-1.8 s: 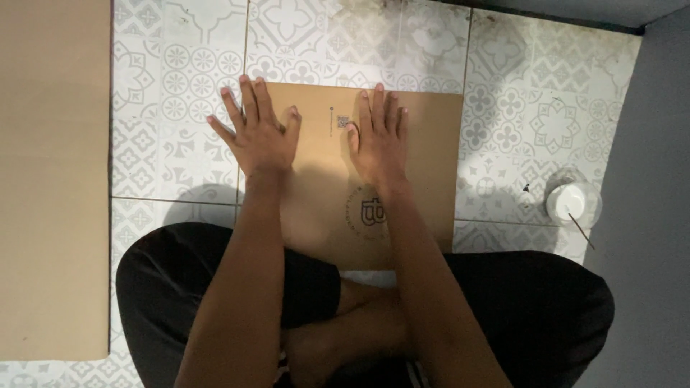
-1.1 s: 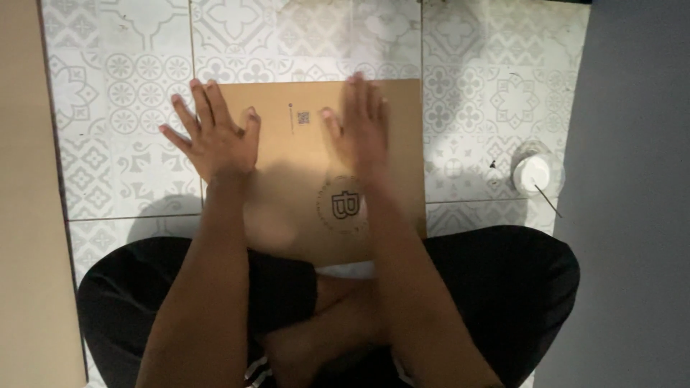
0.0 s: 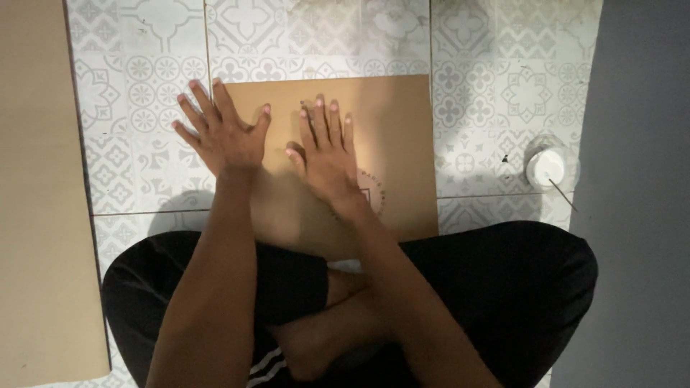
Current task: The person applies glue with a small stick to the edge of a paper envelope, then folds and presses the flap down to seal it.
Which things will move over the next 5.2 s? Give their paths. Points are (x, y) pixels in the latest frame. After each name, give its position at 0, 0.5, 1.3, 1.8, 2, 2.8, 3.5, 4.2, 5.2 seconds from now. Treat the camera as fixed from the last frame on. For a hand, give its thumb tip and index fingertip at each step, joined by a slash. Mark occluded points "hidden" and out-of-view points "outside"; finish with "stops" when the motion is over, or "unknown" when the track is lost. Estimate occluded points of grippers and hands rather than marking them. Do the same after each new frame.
left hand: (268, 110)/(215, 80) (283, 160)/(269, 128) (288, 189)/(255, 144) (282, 184)/(260, 146) (290, 186)/(259, 144) (296, 186)/(263, 140) (309, 139)/(288, 105) stops
right hand: (287, 151)/(302, 112) (279, 168)/(302, 115) (281, 175)/(280, 137) (273, 185)/(272, 144) (284, 184)/(300, 139) (301, 172)/(327, 130) (331, 165)/(362, 129) (369, 149)/(405, 126) (364, 158)/(399, 138)

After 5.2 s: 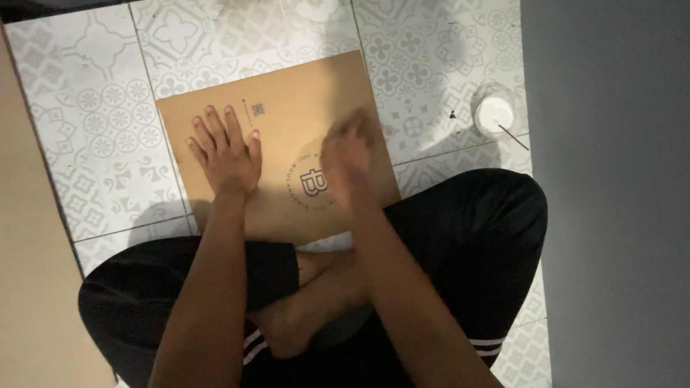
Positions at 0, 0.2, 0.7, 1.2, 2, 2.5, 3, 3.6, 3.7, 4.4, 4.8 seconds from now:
brown paper envelope with printed logo: (282, 160) (282, 163) (294, 120) (292, 118) (297, 146) (294, 142) stops
left hand: (256, 135)/(228, 109) (254, 138)/(228, 110) (240, 187)/(220, 172) (253, 189)/(250, 184) (266, 189)/(248, 184) (265, 187)/(246, 187) (273, 197)/(247, 182) (283, 209)/(248, 178) (285, 210)/(245, 166) (284, 209)/(246, 169) (283, 209)/(248, 175)
right hand: (311, 142)/(341, 117) (273, 181)/(307, 143) (323, 132)/(322, 102) (282, 172)/(260, 154) (299, 201)/(273, 192) (297, 208)/(277, 203) (292, 217)/(282, 208) (296, 215)/(290, 213) (300, 217)/(297, 213) (300, 212)/(282, 213) (297, 215)/(298, 214)

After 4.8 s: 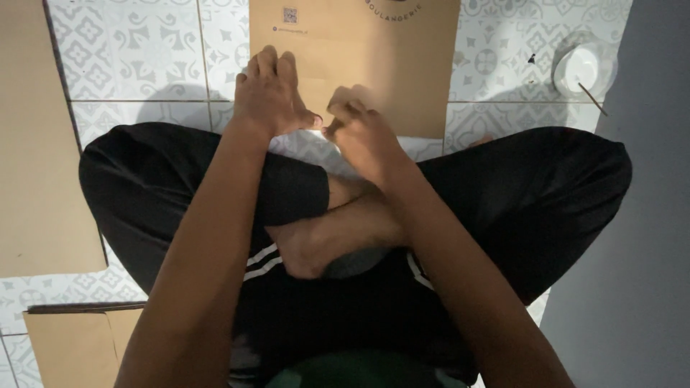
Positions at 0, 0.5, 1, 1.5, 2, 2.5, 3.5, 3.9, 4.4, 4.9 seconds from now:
right hand: (334, 133)/(335, 132) (346, 131)/(328, 131) (351, 138)/(327, 129) (334, 140)/(335, 133) (342, 138)/(337, 139) (333, 137)/(333, 137) (356, 135)/(340, 137) (343, 138)/(319, 127) (346, 137)/(336, 136) (340, 137)/(332, 135)

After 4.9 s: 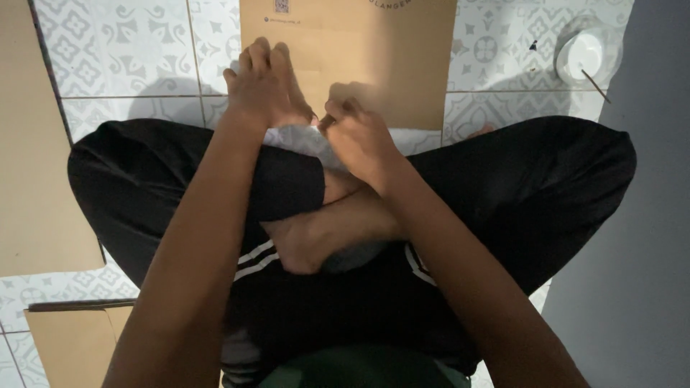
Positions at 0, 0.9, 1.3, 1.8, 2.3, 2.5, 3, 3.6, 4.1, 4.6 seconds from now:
brown paper envelope with printed logo: (346, 37) (348, 9) (354, 11) outside outside outside outside outside (352, 1) outside
left hand: (313, 122)/(281, 60) (303, 95)/(280, 70) (303, 45)/(278, 27) (313, 76)/(310, 11) (333, 73)/(318, 24) (335, 71)/(319, 30) (333, 74)/(320, 20) (323, 40)/(322, 16) (270, 37)/(220, 5) outside
right hand: (336, 130)/(328, 129) (331, 97)/(325, 85) (311, 102)/(324, 66) (272, 57)/(294, 3) (270, 5)/outside outside outside outside (443, 17)/(462, 5) outside

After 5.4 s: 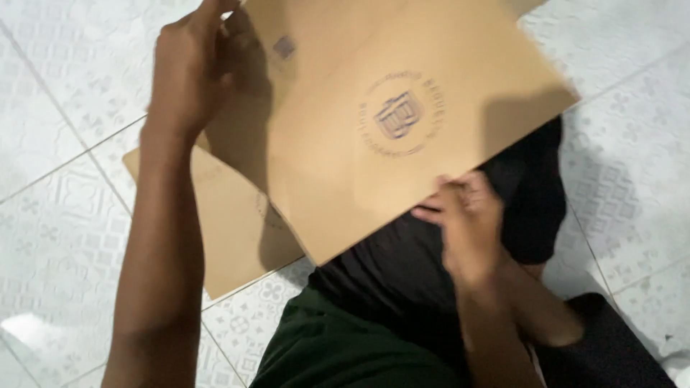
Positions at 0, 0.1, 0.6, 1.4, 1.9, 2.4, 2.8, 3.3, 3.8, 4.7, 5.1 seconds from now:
brown paper envelope with printed logo: (372, 86) (294, 117) (214, 181) (222, 179) (222, 182) (239, 180) stops
large plain brown paper sheet: (523, 6) (523, 6) (523, 6) (523, 6) (523, 6) (523, 6) (523, 6) outside outside outside outside
left hand: (224, 58)/(237, 13) (168, 90)/(178, 47) (128, 159)/(125, 129) (163, 227)/(106, 229) (167, 229)/(113, 228) (169, 229)/(124, 231) (250, 93)/(236, 73) outside outside (360, 23)/(361, 46) (352, 13)/(353, 11)
right hand: (442, 181)/(445, 184) (361, 199)/(359, 197) (262, 246)/(264, 255) (326, 175)/(323, 146) (333, 183)/(334, 154) (336, 172)/(340, 145) (431, 57)/(437, 17) outside outside outside outside

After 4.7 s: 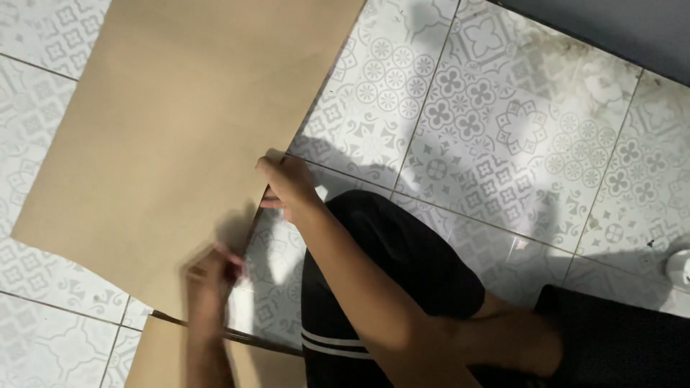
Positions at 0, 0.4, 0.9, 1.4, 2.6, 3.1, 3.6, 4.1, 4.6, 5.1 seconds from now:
large plain brown paper sheet: (185, 113) (212, 136) (201, 145) (258, 135) (444, 119) (436, 115) (433, 117) (455, 119) (467, 123) (457, 117)
left hand: (221, 247)/(237, 262) (205, 262)/(207, 250) (191, 280)/(194, 284) (198, 248)/(196, 245) (317, 173)/(308, 162) (295, 156)/(291, 147) (300, 107)/(279, 111) (339, 121)/(304, 110) (351, 133)/(315, 117) (432, 152)/(438, 113)
right hand: (259, 166)/(256, 165) (259, 192)/(256, 197) (364, 65)/(360, 72) (456, 106)/(472, 121) (592, 232)/(586, 234) (532, 261)/(542, 251) (596, 170)/(635, 177) (639, 183)/(656, 179) (640, 185)/(651, 183) (640, 204)/(647, 199)

